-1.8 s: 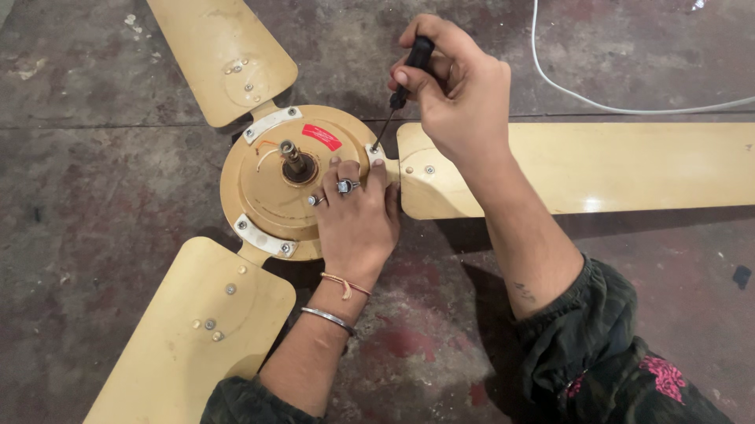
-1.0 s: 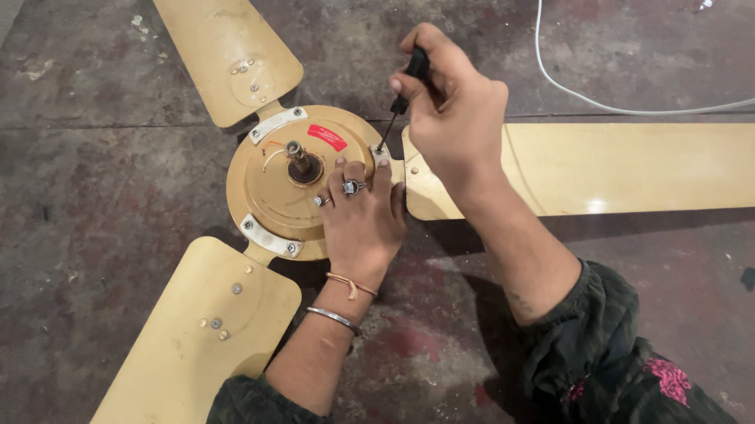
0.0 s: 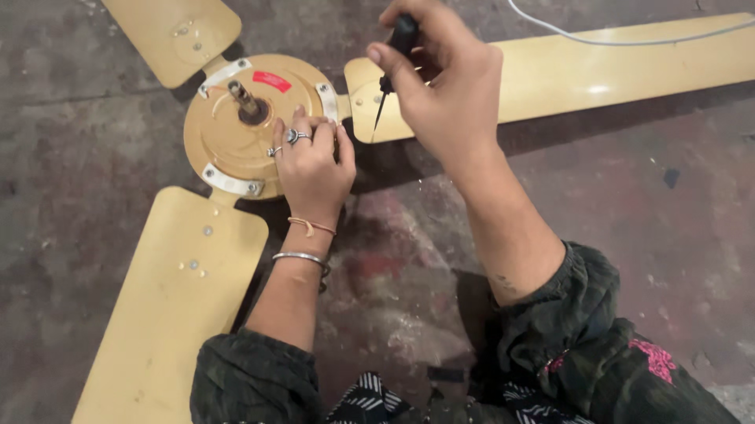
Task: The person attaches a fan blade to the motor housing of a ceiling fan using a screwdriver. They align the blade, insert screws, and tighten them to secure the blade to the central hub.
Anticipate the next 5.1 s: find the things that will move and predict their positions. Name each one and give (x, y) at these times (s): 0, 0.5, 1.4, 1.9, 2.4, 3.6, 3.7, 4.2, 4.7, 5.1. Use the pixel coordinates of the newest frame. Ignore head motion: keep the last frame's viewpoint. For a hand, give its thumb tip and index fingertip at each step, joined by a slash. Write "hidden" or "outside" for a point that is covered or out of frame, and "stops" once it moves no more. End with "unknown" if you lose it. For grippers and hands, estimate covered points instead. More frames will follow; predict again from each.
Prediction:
black-handled screwdriver: (390, 71) (356, 51) (347, 66) (343, 63) (341, 63) (327, 64) (332, 64) (318, 71) (303, 79) (323, 56)
left hand: (340, 129)/(331, 128) (338, 148)/(332, 123) (343, 151)/(336, 146) (339, 152)/(332, 146) (340, 153)/(333, 146) (340, 152)/(332, 137) (341, 152)/(332, 131) (337, 136)/(323, 124) (336, 128)/(323, 127) (339, 123)/(324, 130)
right hand: (373, 46)/(390, 18) (343, 25)/outside (340, 54)/(322, 11) (345, 50)/(321, 4) (344, 54)/(319, 5) (335, 43)/(303, 1) (334, 41)/(312, 4) (284, 83)/(277, 42) (307, 70)/(274, 36) (298, 26)/outside

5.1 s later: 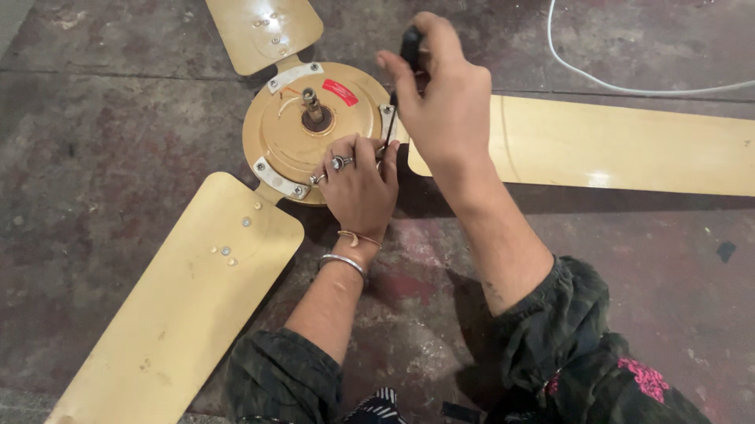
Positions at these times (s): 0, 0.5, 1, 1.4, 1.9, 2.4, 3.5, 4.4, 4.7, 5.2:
black-handled screwdriver: (400, 82) (389, 93) (412, 79) (413, 79) (396, 87) (431, 72) (424, 76) (405, 81) (419, 75) (418, 71)
left hand: (394, 144)/(377, 148) (393, 145)/(379, 151) (396, 149)/(374, 131) (400, 142)/(378, 138) (404, 147)/(383, 140) (407, 145)/(385, 137) (403, 151)/(383, 142) stops
right hand: (383, 52)/(413, 16) (395, 72)/(378, 40) (405, 48)/(427, 25) (390, 57)/(424, 1) (400, 74)/(384, 28) (413, 47)/(461, 15) (407, 47)/(445, 26) (409, 70)/(404, 27) (417, 56)/(440, 14) (408, 61)/outside

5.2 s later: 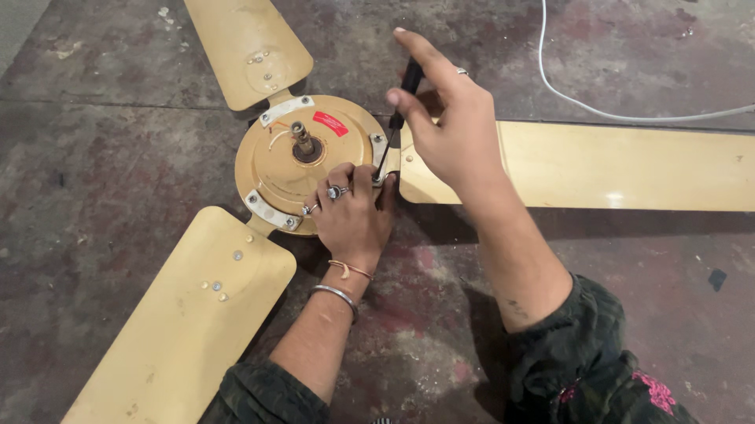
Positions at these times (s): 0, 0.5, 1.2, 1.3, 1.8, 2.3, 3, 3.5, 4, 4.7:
black-handled screwdriver: (401, 108) (398, 117) (401, 119) (400, 116) (394, 122) (392, 125) (396, 118) (397, 115) (390, 117) (386, 121)
right hand: (391, 98)/(402, 35) (385, 98)/(413, 73) (382, 100)/(402, 63) (379, 101)/(404, 53) (392, 117)/(381, 59) (390, 118)/(377, 72) (378, 104)/(393, 50) (384, 99)/(393, 55) (376, 105)/(387, 59) (385, 108)/(372, 59)

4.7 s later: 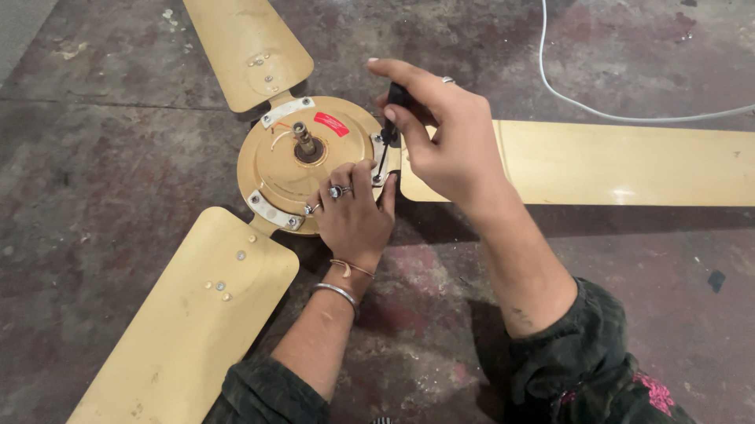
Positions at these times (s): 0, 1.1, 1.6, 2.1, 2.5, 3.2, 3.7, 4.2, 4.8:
right hand: (390, 111)/(377, 62) (375, 113)/(380, 59) (381, 122)/(380, 53) (383, 111)/(391, 52) (389, 113)/(394, 48) (380, 115)/(384, 50) (384, 122)/(369, 47) (388, 118)/(377, 48) (374, 126)/(365, 56)

